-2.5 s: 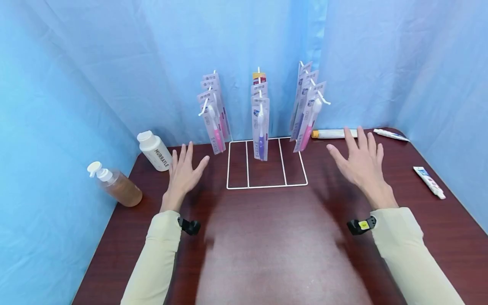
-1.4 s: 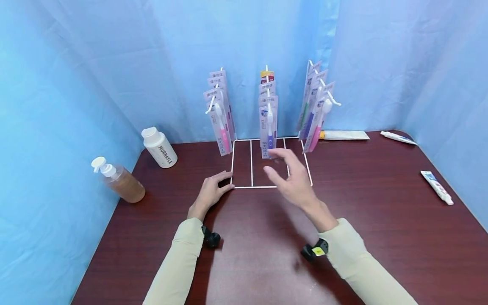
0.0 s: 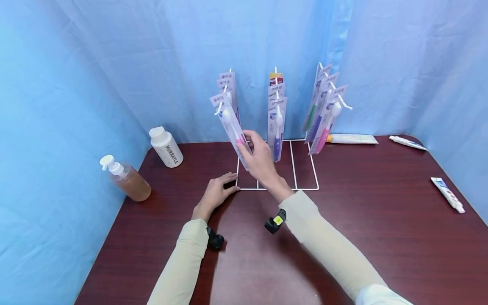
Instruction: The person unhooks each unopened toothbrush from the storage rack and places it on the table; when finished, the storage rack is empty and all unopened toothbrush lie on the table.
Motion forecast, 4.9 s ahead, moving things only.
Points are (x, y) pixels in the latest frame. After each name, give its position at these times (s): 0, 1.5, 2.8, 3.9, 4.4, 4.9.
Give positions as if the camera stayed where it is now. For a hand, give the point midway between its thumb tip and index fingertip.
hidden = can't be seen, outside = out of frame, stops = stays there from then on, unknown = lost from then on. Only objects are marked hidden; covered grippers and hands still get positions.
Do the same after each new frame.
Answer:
pink packaged toothbrush: (234, 132) (272, 190) (262, 227) stops
right hand: (243, 138) (280, 190) (273, 221) (243, 154) (242, 132) (241, 117)

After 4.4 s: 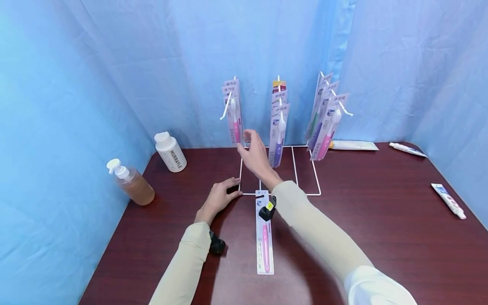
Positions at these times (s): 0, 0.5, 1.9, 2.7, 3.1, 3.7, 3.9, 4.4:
pink packaged toothbrush: (234, 117) (234, 118) (243, 144) (249, 160) (266, 181) (285, 220) (285, 227) (281, 232)
right hand: (245, 137) (244, 122) (256, 145) (260, 161) (276, 180) (293, 215) (293, 221) (290, 225)

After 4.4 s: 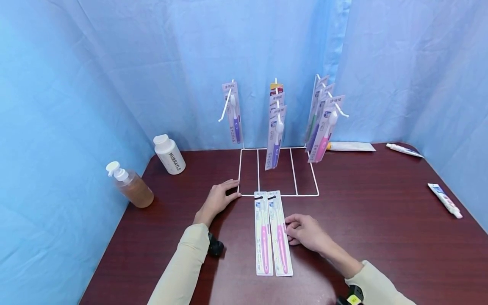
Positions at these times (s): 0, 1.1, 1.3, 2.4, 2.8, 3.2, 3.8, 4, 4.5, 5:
purple packaged toothbrush: (233, 114) (233, 114) (233, 114) (233, 113) (236, 124) (242, 138) (247, 150) (248, 153) (264, 169) (295, 209)
right hand: (289, 226) (244, 160) (242, 149) (241, 115) (242, 120) (247, 132) (253, 142) (251, 145) (268, 165) (298, 200)

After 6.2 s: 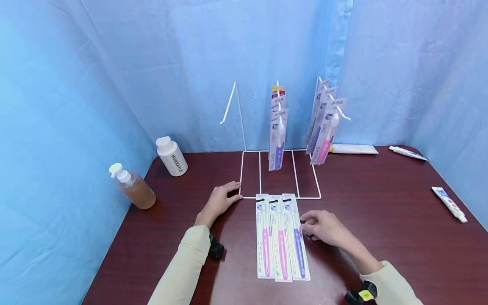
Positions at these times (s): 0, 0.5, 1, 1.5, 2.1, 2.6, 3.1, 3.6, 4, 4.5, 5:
purple packaged toothbrush: (278, 139) (278, 139) (278, 141) (281, 160) (297, 175) (318, 214) (313, 232) (312, 235) stops
purple packaged toothbrush: (278, 103) (278, 103) (278, 103) (278, 103) (278, 103) (278, 103) (278, 103) (278, 103) (278, 103) (278, 103) (278, 131)
right hand: (303, 221) (294, 160) (286, 146) (290, 163) (306, 175) (323, 206) (318, 221) (319, 223) (305, 185) (289, 137) (286, 134)

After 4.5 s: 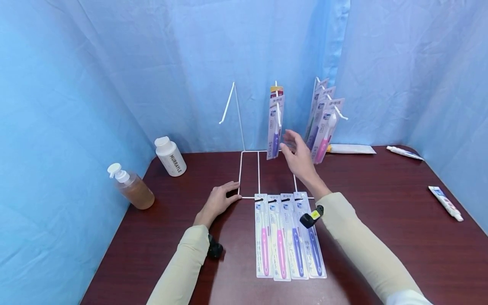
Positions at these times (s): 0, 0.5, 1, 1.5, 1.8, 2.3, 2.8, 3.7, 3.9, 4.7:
purple packaged toothbrush: (275, 127) (277, 131) (280, 158) (287, 166) (306, 182) (328, 222) (327, 235) stops
blue toothbrush in yellow package: (277, 91) (277, 91) (277, 91) (277, 91) (277, 91) (277, 91) (277, 91) (277, 91) (277, 91) (277, 117)
right hand: (287, 137) (285, 134) (290, 160) (296, 167) (313, 179) (331, 209) (331, 224) (304, 173) (295, 157) (283, 116)

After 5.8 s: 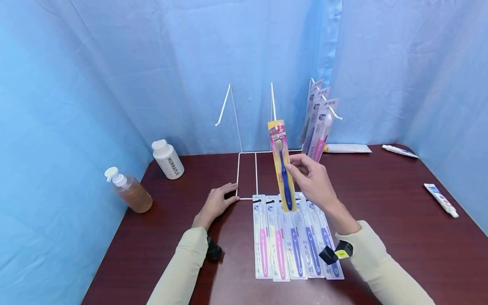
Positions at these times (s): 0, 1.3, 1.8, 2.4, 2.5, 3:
blue toothbrush in yellow package: (282, 166) (345, 228) (341, 232) stops
right hand: (289, 163) (347, 216) (345, 221) (342, 165) (340, 151) (330, 138)

